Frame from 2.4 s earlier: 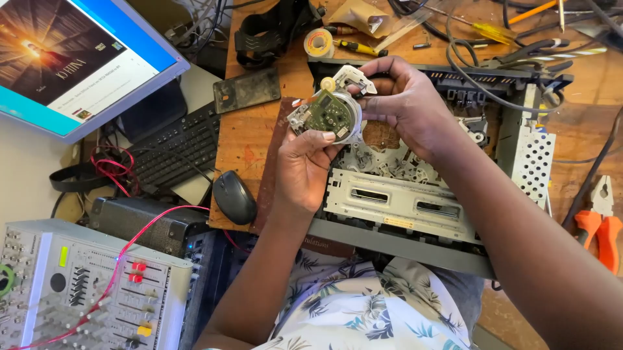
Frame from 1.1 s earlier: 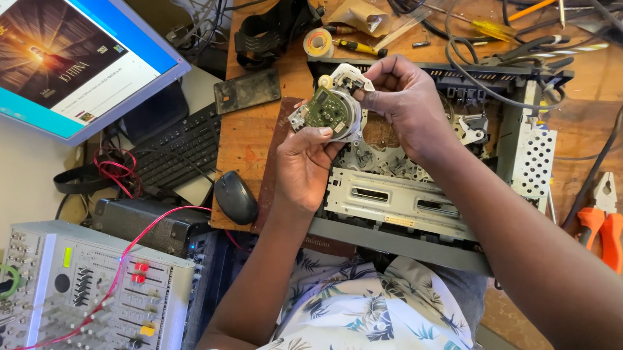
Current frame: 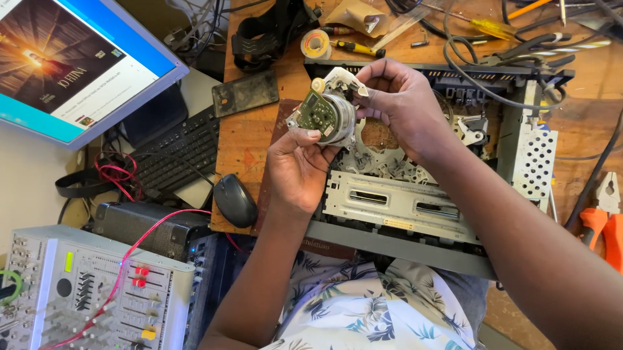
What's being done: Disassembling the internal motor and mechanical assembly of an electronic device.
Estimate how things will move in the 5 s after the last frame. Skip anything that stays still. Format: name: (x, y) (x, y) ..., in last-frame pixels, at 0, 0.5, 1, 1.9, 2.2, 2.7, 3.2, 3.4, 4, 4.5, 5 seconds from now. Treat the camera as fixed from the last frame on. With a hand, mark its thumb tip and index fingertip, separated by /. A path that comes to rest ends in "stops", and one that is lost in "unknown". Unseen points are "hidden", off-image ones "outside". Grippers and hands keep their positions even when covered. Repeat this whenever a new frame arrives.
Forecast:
silver drum motor assembly with green circuit board: (325, 112) (321, 111) (327, 110) (328, 116) (328, 115) (334, 124) (318, 111) (313, 109) stops
left hand: (315, 136)/(319, 112) (309, 131)/(314, 117) (323, 132)/(326, 119) (320, 136)/(328, 124) (322, 137)/(332, 122) (328, 140)/(324, 142) (309, 131)/(311, 119) (304, 127)/(308, 109) (305, 126)/(309, 106) (302, 126)/(302, 113) (302, 128)/(303, 114)
right hand: (350, 94)/(357, 84) (347, 98)/(357, 88) (348, 94)/(359, 84) (351, 105)/(344, 74) (348, 106)/(345, 76) (355, 106)/(338, 93) (356, 98)/(351, 88) (356, 96)/(351, 86) (347, 110)/(345, 90) (355, 94)/(344, 81) (369, 96)/(351, 86)

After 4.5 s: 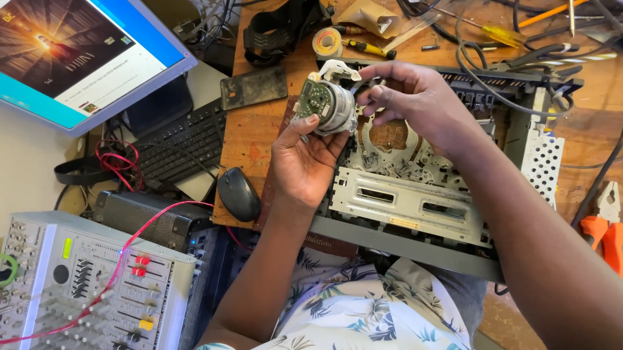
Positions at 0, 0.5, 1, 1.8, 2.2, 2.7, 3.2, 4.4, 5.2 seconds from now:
silver drum motor assembly with green circuit board: (324, 103) (325, 104) (343, 116) (390, 162) (400, 172) (401, 170) (408, 168) (400, 161) (404, 162)
left hand: (315, 121)/(315, 108) (315, 123)/(316, 110) (328, 138)/(337, 116) (382, 191)/(384, 146) (390, 200)/(392, 153) (393, 196)/(397, 152) (397, 195)/(401, 153) (388, 190)/(385, 153) (395, 178)/(401, 137)
right hand: (371, 92)/(359, 78) (384, 94)/(367, 83) (410, 87)/(387, 72) (424, 166)/(421, 141) (447, 161)/(451, 153) (449, 157)/(451, 135) (454, 154)/(477, 147) (465, 145)/(461, 143) (442, 161)/(446, 130)

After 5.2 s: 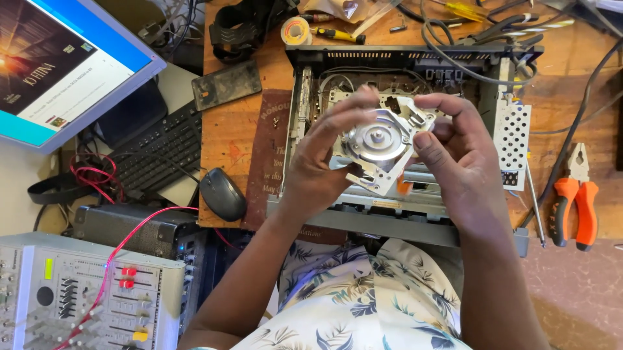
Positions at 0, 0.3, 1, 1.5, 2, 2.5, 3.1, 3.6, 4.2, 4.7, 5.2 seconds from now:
silver drum motor assembly with green circuit board: (380, 139) (389, 129) (384, 136) (383, 134) (384, 135) (384, 133) (383, 133) (380, 132) (377, 135) (388, 136) (389, 141)
left hand: (373, 157)/(373, 114) (366, 150)/(371, 118) (366, 153)/(373, 119) (362, 159)/(368, 111) (362, 158)/(367, 112) (359, 154)/(365, 116) (356, 152)/(364, 112) (349, 150)/(353, 112) (349, 154)/(357, 101) (366, 165)/(366, 110) (354, 158)/(364, 112)
right hand: (417, 134)/(418, 103) (425, 133)/(443, 96) (420, 134)/(431, 102) (418, 132)/(429, 96) (420, 130)/(430, 93) (420, 130)/(430, 95) (421, 131)/(429, 98) (429, 131)/(431, 96) (415, 140)/(429, 98) (419, 146)/(442, 132) (423, 140)/(445, 125)

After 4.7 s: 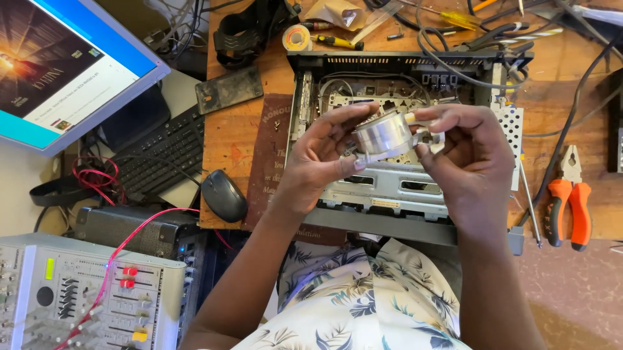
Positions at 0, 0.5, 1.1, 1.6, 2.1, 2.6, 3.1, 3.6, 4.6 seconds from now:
silver drum motor assembly with green circuit board: (386, 136) (387, 141) (367, 151) (362, 150) (364, 156) (359, 150) (374, 147) (380, 146) (366, 144)
left hand: (364, 164)/(364, 112) (353, 156)/(363, 114) (373, 183)/(368, 124) (365, 184)/(364, 124) (365, 191)/(366, 130) (365, 181)/(362, 124) (379, 180)/(363, 115) (371, 181)/(362, 120) (376, 182)/(352, 95)
right hand: (415, 146)/(437, 131) (419, 140)/(439, 125) (409, 168)/(418, 120) (418, 181)/(392, 137) (428, 191)/(377, 134) (422, 139)/(406, 113) (399, 143)/(389, 124) (401, 139)/(390, 123) (390, 160)/(392, 120)

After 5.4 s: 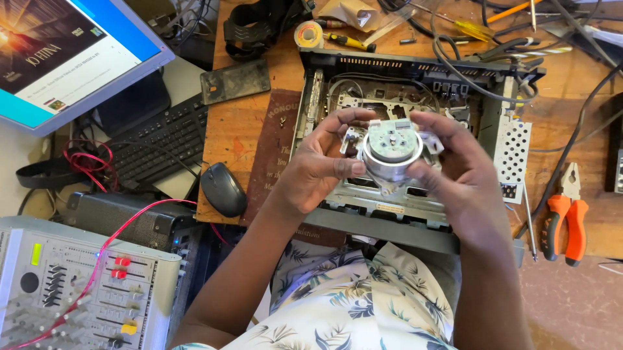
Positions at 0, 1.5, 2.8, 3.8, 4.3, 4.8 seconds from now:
silver drum motor assembly with green circuit board: (391, 147) (388, 142) (398, 147) (391, 102) (387, 104) (381, 106)
left hand: (363, 169)/(370, 117) (362, 154)/(364, 121) (374, 146)/(396, 116) (398, 119)/(393, 88) (407, 125)/(381, 101) (350, 95)/(350, 87)
right hand: (407, 168)/(414, 118) (415, 150)/(411, 121) (437, 139)/(422, 141) (446, 135)/(442, 123) (438, 132)/(431, 125) (436, 133)/(429, 128)

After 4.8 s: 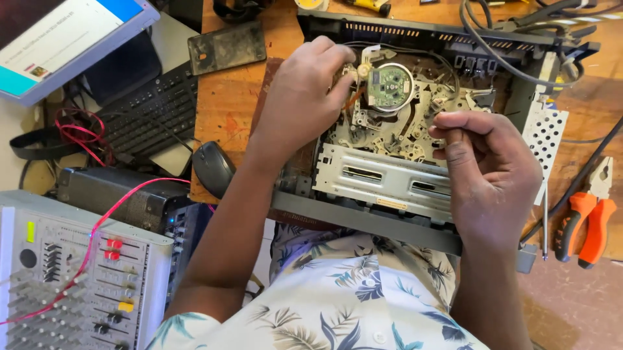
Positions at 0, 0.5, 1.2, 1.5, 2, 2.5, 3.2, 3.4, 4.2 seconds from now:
silver drum motor assembly with green circuit board: (388, 87) (381, 84) (385, 83) (396, 81) (402, 82) (379, 85) stops
thin cable with small black connector: hidden (345, 70) (352, 79) (348, 76) (362, 69) (361, 51) (350, 45) (346, 48) (355, 55)
left hand: (353, 72)/(354, 63) (344, 83)/(357, 68) (350, 92)/(358, 75) (327, 80)/(355, 81) (341, 71)/(358, 79) (332, 69)/(348, 70) (339, 60)/(347, 34) (340, 56)/(346, 49) (342, 57)/(347, 44)
right hand: (451, 127)/(442, 121) (375, 118)/(377, 41) (382, 107)/(380, 50) (392, 104)/(394, 50) (397, 106)/(392, 49) (372, 108)/(371, 53) (372, 114)/(381, 56) (375, 117)/(383, 56) (388, 112)/(367, 60)

